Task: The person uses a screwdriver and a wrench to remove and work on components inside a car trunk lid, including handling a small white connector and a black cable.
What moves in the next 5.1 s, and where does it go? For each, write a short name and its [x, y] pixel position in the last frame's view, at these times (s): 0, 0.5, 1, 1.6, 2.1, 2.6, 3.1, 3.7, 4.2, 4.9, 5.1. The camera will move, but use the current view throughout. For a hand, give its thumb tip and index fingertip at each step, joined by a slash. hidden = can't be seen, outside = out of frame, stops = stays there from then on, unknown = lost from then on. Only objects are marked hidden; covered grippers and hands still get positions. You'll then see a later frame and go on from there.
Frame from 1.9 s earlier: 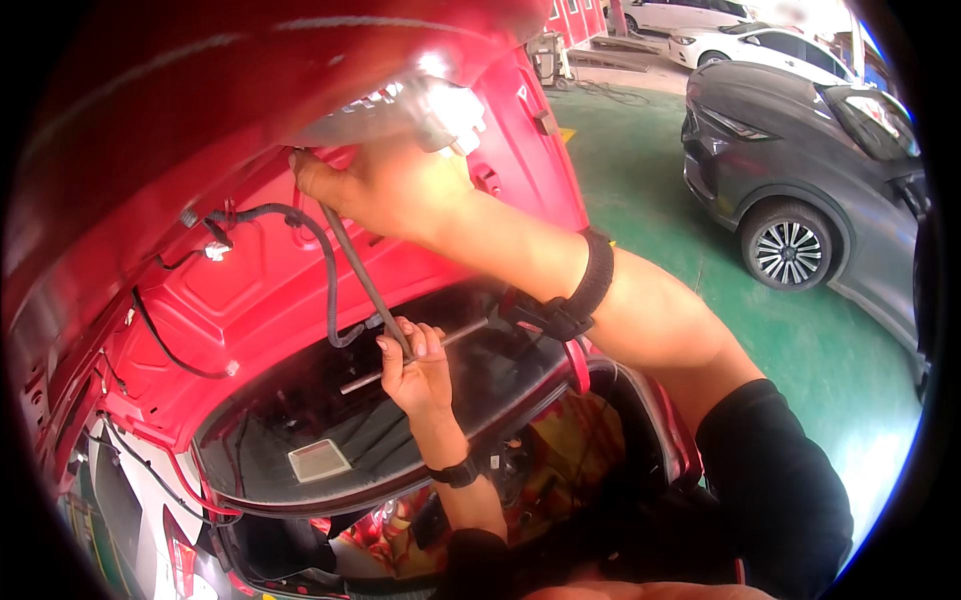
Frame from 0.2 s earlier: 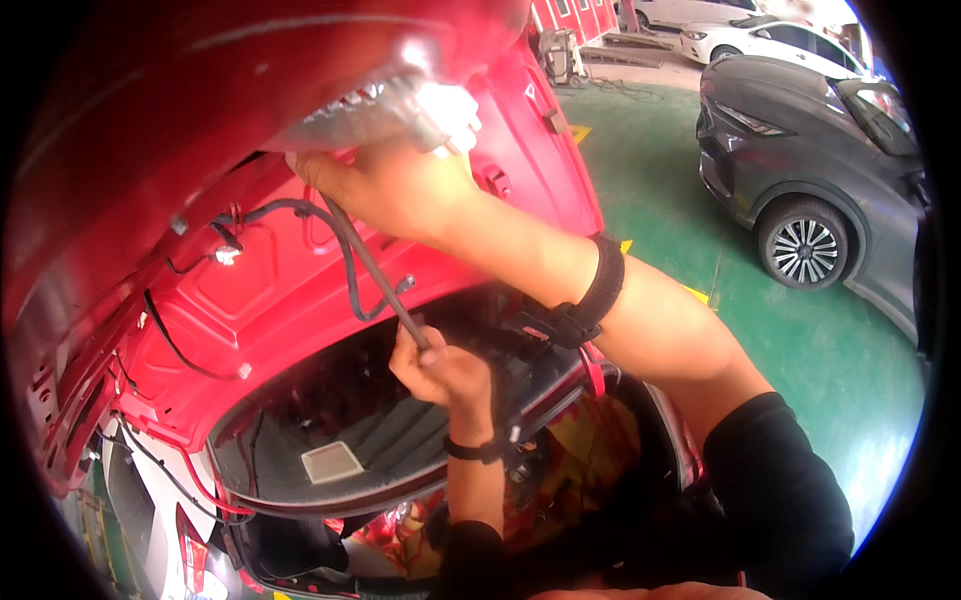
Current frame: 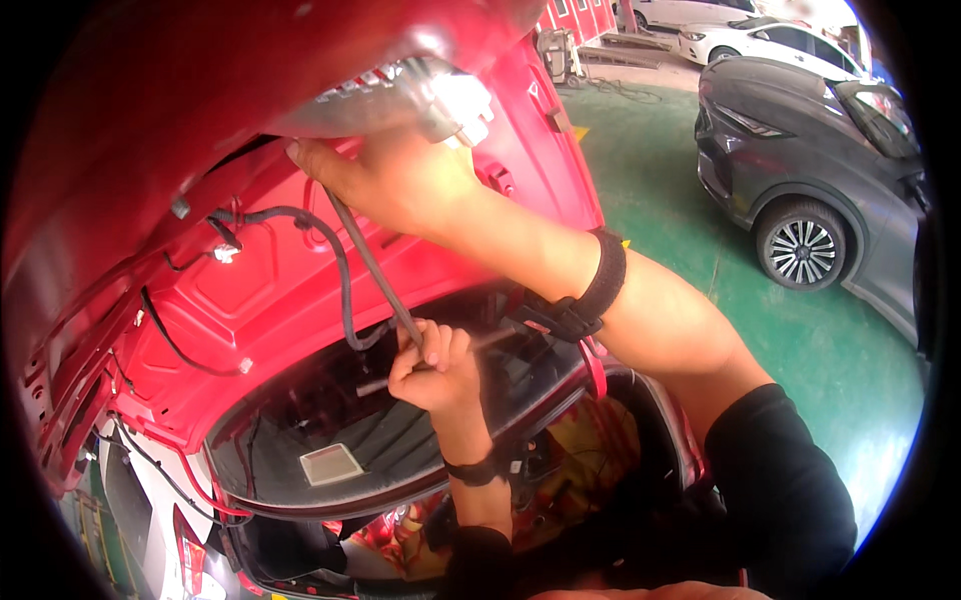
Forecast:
left hand: [406, 350]/[407, 330] [436, 359]/[382, 370] [408, 331]/[417, 352] [444, 319]/[405, 312] [394, 344]/[408, 338] [413, 349]/[415, 312] [446, 355]/[393, 356] [404, 349]/[439, 327] [411, 361]/[424, 335] [365, 386]/[405, 374] [328, 402]/[334, 385]
right hand: [307, 149]/[311, 118] [296, 152]/[307, 110] [308, 151]/[306, 126] [297, 148]/[306, 123] [301, 154]/[319, 125] [301, 154]/[312, 119] [300, 149]/[307, 122] [294, 152]/[305, 110] [308, 159]/[323, 124] [375, 280]/[371, 287] [380, 277]/[391, 280]

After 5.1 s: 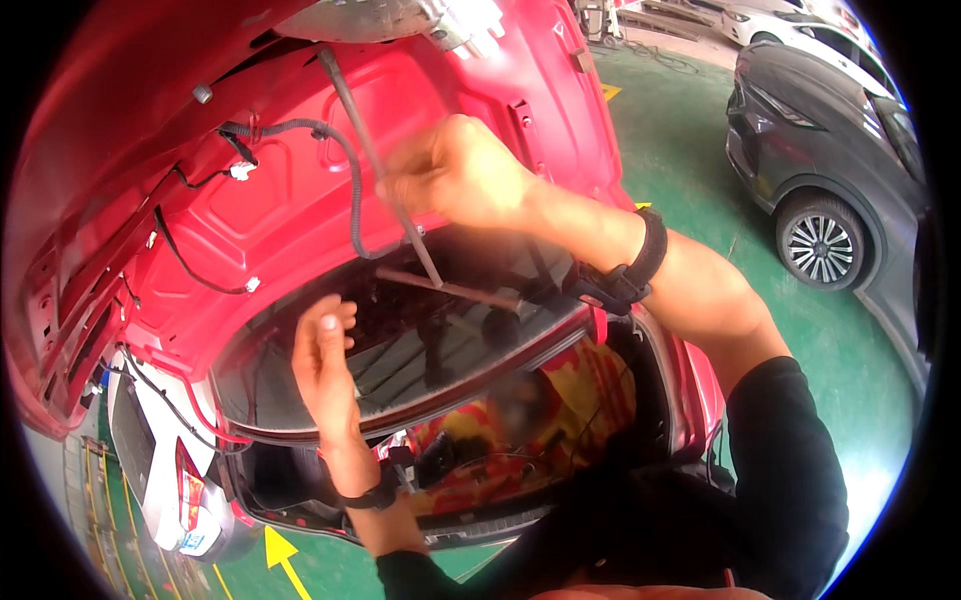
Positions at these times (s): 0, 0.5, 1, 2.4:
metal T-handle socket wrench: [395, 202] [396, 209] [395, 202] [393, 345]
left hand: [331, 318]/[338, 303] [427, 227]/[424, 237] [408, 214]/[420, 215] [435, 391]/[443, 387]
right hand: [391, 192]/[401, 197] [379, 187]/[394, 177] [365, 171]/[394, 164] [349, 42]/[321, 42]

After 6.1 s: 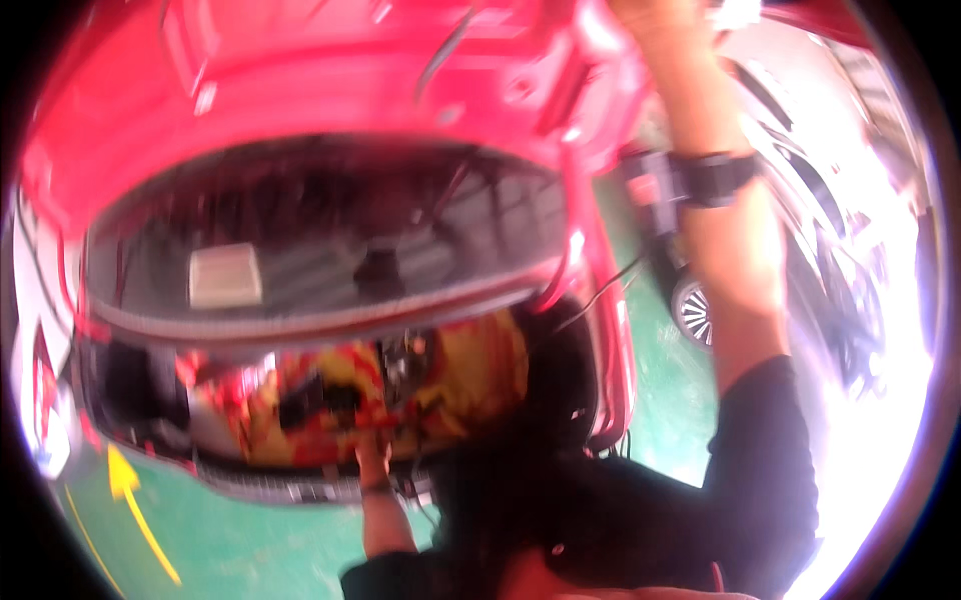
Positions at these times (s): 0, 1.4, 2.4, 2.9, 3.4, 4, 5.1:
left hand: [361, 428]/[364, 424] [347, 396]/[348, 390] [355, 408]/[359, 403] stops

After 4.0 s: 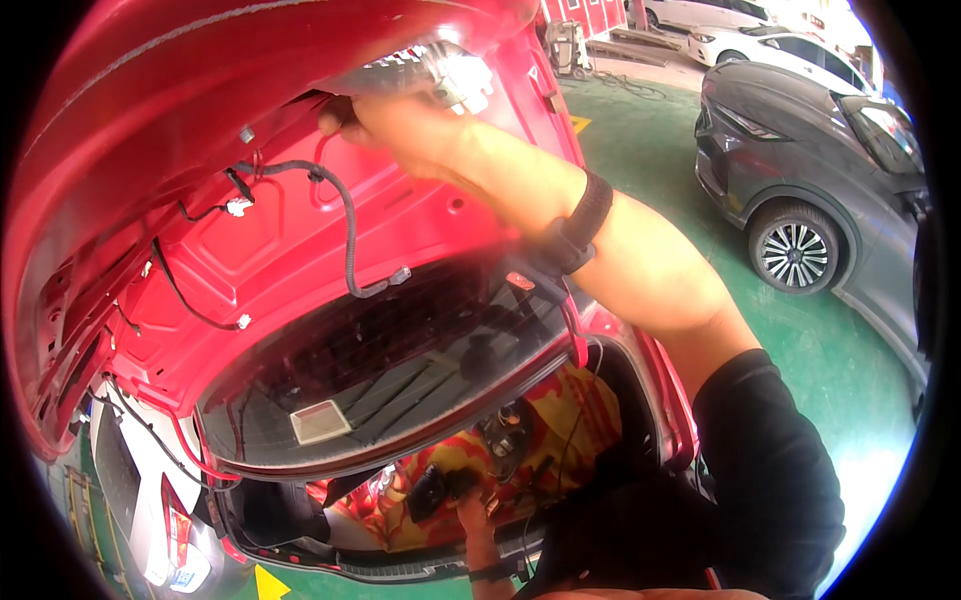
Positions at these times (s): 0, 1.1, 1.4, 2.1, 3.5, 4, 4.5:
left hand: [477, 488]/[478, 483] [475, 488]/[475, 483] [475, 489]/[477, 485] [474, 486]/[477, 482] [495, 566]/[498, 565] [507, 580]/[511, 580] [507, 599]/[510, 599]
right hand: [334, 81]/[316, 99] [336, 74]/[321, 93] [324, 92]/[316, 107] [319, 100]/[316, 111] unknown

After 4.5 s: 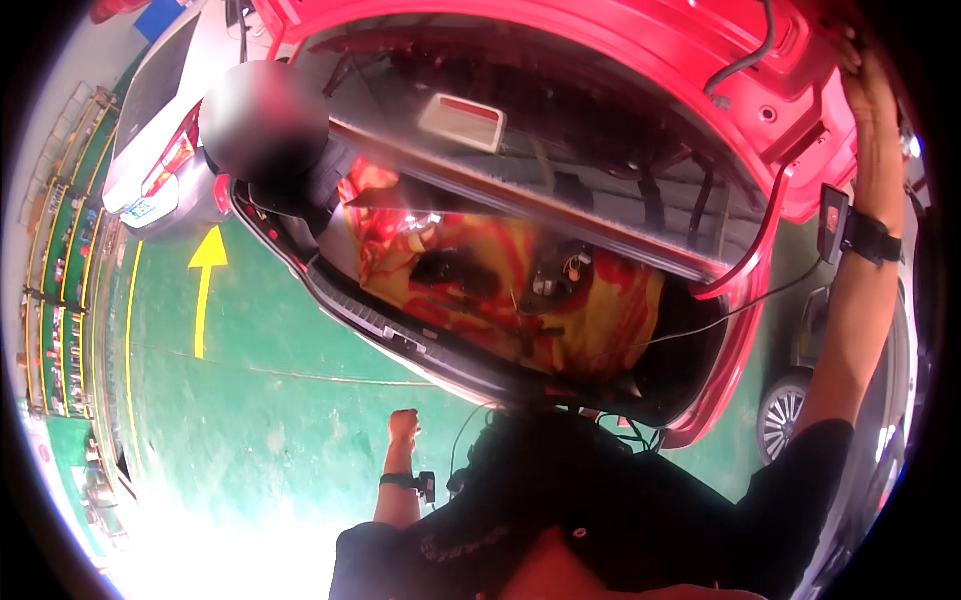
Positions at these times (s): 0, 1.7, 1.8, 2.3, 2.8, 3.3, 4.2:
left hand: [416, 412]/[417, 414] [431, 443]/[433, 446] [432, 441]/[434, 444] [521, 299]/[518, 285] [834, 73]/[815, 11] [839, 67]/[823, 11] unknown

